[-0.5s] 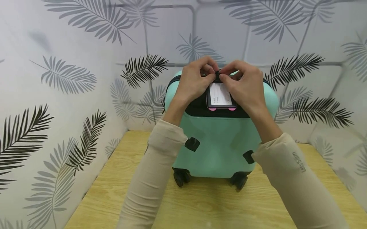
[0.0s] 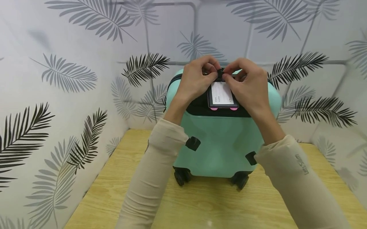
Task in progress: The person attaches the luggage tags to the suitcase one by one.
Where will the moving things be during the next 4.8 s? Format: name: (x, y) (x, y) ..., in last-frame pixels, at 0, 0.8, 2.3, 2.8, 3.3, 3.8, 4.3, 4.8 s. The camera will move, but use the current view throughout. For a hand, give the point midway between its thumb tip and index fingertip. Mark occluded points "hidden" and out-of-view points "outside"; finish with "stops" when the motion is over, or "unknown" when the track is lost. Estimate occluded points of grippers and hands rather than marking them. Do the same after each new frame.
right hand: (223, 76) (223, 75) (222, 76) (222, 74) (225, 68) (217, 69) (219, 62) (224, 57)

